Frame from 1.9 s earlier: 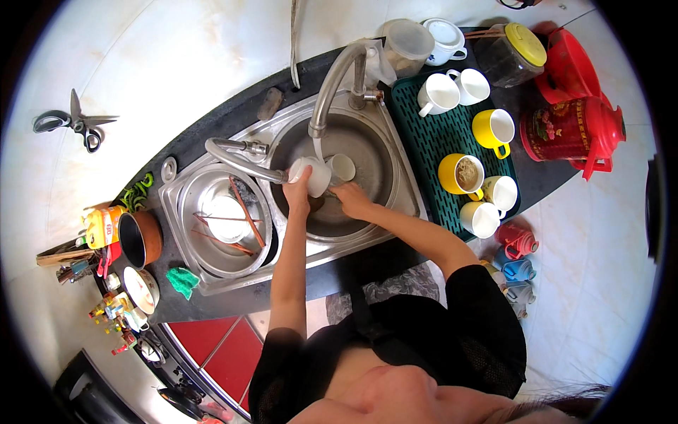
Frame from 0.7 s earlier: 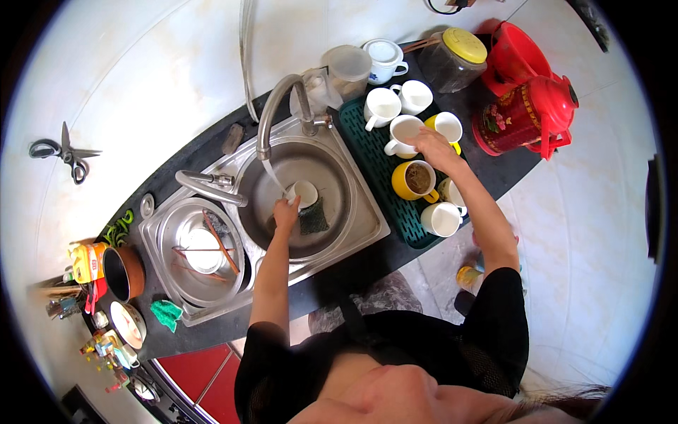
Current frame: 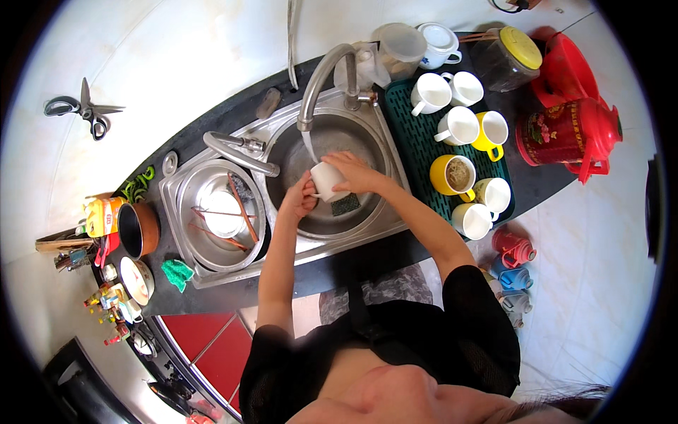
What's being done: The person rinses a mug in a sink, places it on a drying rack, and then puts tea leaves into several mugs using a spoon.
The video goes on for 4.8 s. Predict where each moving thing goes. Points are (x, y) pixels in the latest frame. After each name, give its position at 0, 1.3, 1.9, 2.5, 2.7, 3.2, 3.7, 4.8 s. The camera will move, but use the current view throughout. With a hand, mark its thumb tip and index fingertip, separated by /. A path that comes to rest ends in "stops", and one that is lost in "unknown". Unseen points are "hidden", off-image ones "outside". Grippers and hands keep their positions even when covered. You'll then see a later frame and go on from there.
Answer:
white ceramic mug: (328, 181) (310, 178) (315, 172) (315, 169) (316, 167) (322, 169) (316, 170) (369, 196)
dark green scouring pad: (345, 204) (330, 178) (331, 166) (326, 174) (332, 166) hidden hidden hidden
left hand: (307, 174)/(305, 186) (297, 171)/(300, 171) (303, 162)/(315, 164) (299, 156)/(318, 156) (306, 159)/(320, 166) (308, 156)/(322, 165) (302, 162)/(318, 161) (366, 218)/(360, 182)
right hand: (332, 180)/(329, 160) (338, 188)/(342, 174) (320, 191)/(316, 174) (305, 187)/(305, 176) (320, 188)/(317, 178) (327, 183)/(324, 175) (311, 190)/(309, 171) (379, 191)/(367, 192)

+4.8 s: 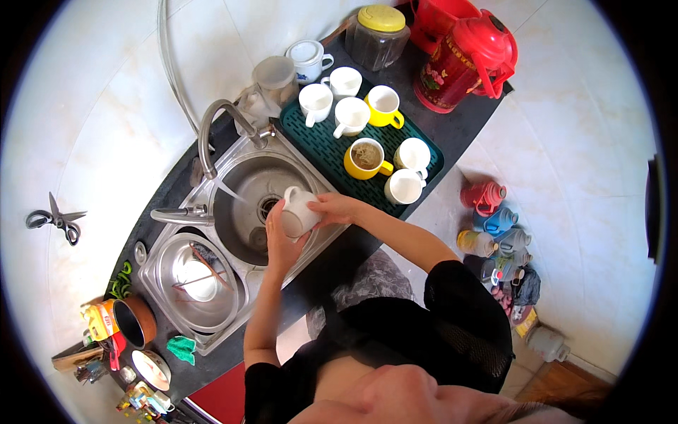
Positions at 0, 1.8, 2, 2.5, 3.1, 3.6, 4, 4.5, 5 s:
white ceramic mug: (299, 211) (377, 135) stops
white mug with small print: (404, 187) (404, 187) (403, 187) (269, 225) (263, 203) (262, 211) (277, 207) (268, 201) (274, 200)
dark green scouring pad: hidden (304, 212) (304, 212) (289, 217) (281, 219) (255, 207) (260, 215) hidden hidden
left hand: (306, 231)/(284, 203) (320, 180)/(313, 149) (316, 220)/(306, 199) (286, 235)/(244, 217) (250, 205)/(262, 199) (252, 209)/(262, 204) (263, 203)/(270, 201) (258, 199)/(267, 198) (269, 186)/(269, 193)
right hand: (308, 204)/(302, 210) (397, 179)/(393, 163) (409, 208)/(405, 197) (265, 200)/(262, 210) (297, 212)/(300, 201) (278, 208)/(278, 199) (284, 222)/(268, 215) (277, 213)/(271, 209) (271, 190)/(269, 192)

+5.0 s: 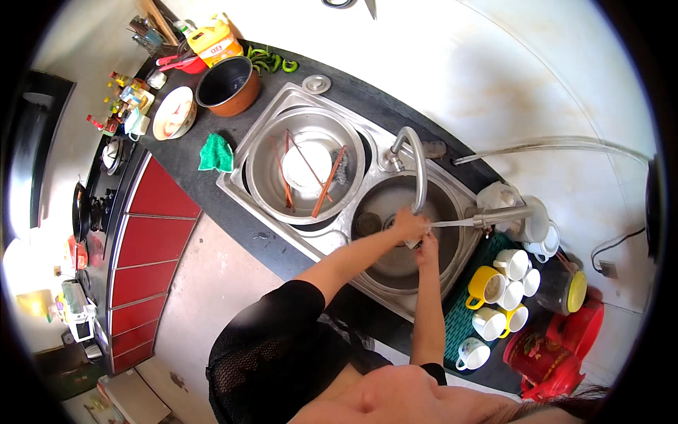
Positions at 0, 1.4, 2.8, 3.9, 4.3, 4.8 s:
white mug with small print: (415, 232) (400, 231) (466, 331) stops
white mug with small print: (474, 353) (474, 353) (471, 356) (406, 229) (411, 228) (414, 223)
dark green scouring pad: hidden (395, 250) (416, 262) (405, 255) (411, 244) hidden
left hand: (427, 223)/(419, 222) (393, 239)/(405, 217) (421, 327)/(440, 303) (399, 216)/(401, 223) (410, 218)/(409, 221) (412, 214)/(413, 218)
right hand: (424, 227)/(420, 223) (392, 256)/(397, 245) (461, 367)/(468, 361) (410, 249)/(422, 244) (409, 238)/(415, 223) (399, 234)/(408, 219)

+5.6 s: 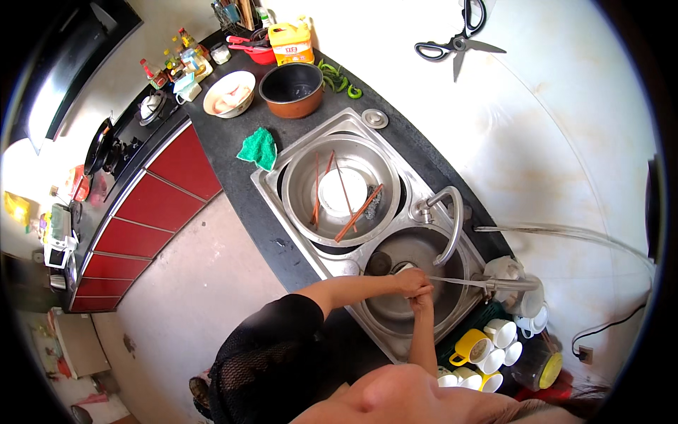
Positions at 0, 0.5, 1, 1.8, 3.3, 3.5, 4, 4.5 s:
white mug with small print: (410, 276) (417, 276) (422, 269) (406, 276) (399, 267) (401, 271) (385, 273) (381, 277)
dark green scouring pad: hidden hidden hidden (410, 279) hidden (391, 292) (403, 312) (403, 312)
left hand: (429, 288)/(423, 286) (416, 264)/(420, 270) (418, 259)/(415, 264) (408, 256)/(411, 270) (404, 259)/(401, 262) (400, 273)/(402, 254) (381, 275)/(385, 254) (370, 254)/(384, 260)
right hand: (415, 277)/(414, 272) (407, 279)/(415, 269) (403, 273)/(415, 267) (404, 288)/(404, 278) (388, 280)/(391, 272) (386, 285)/(387, 281) (470, 296)/(486, 292) (487, 286)/(491, 286)

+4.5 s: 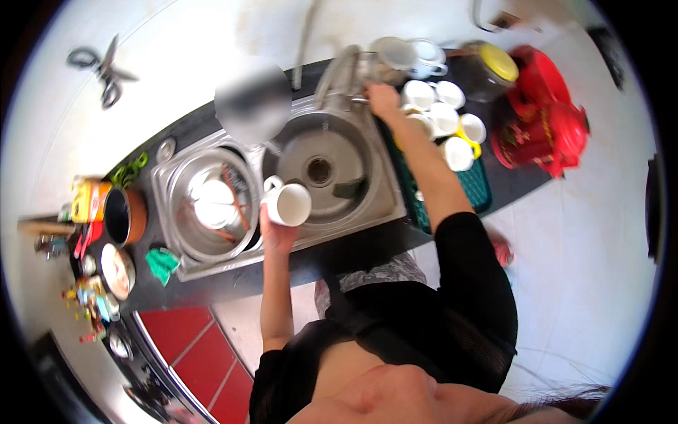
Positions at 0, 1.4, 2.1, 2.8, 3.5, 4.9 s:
white mug with small print: (288, 204) (440, 180) stops
yellow jar lid with handle: (498, 63) (498, 63) (486, 53) (421, 187) (371, 249) (374, 239)
left hand: (264, 205)/(277, 192) (443, 200)/(436, 179) (412, 215)/(403, 203) (410, 209)/(407, 202) (384, 270)/(375, 269) (385, 261)/(377, 258)
right hand: (366, 94)/(369, 90) (489, 96)/(497, 82) (482, 53)/(504, 38) (471, 129)/(461, 100) (486, 70)/(482, 64) (498, 51)/(497, 50)

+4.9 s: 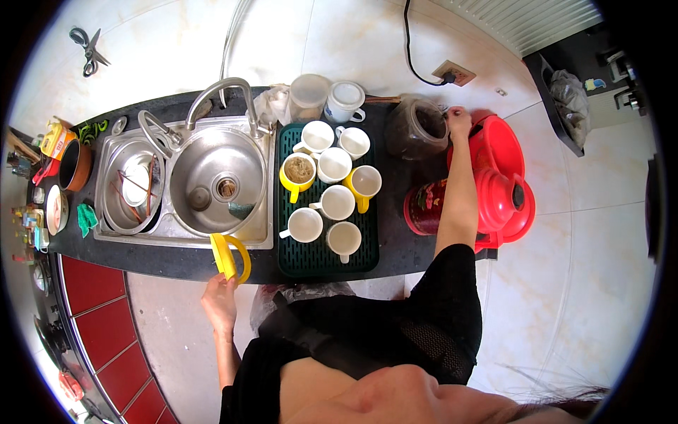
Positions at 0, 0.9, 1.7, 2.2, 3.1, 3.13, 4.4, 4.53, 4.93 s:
right hand: (448, 113)/(449, 112) (339, 122)/(337, 118) (348, 160)/(341, 148) (430, 122)/(425, 117) (449, 109)/(448, 107) (451, 109)/(450, 106) (362, 142)/(362, 139) (368, 155)/(366, 151) (370, 183)/(368, 177)

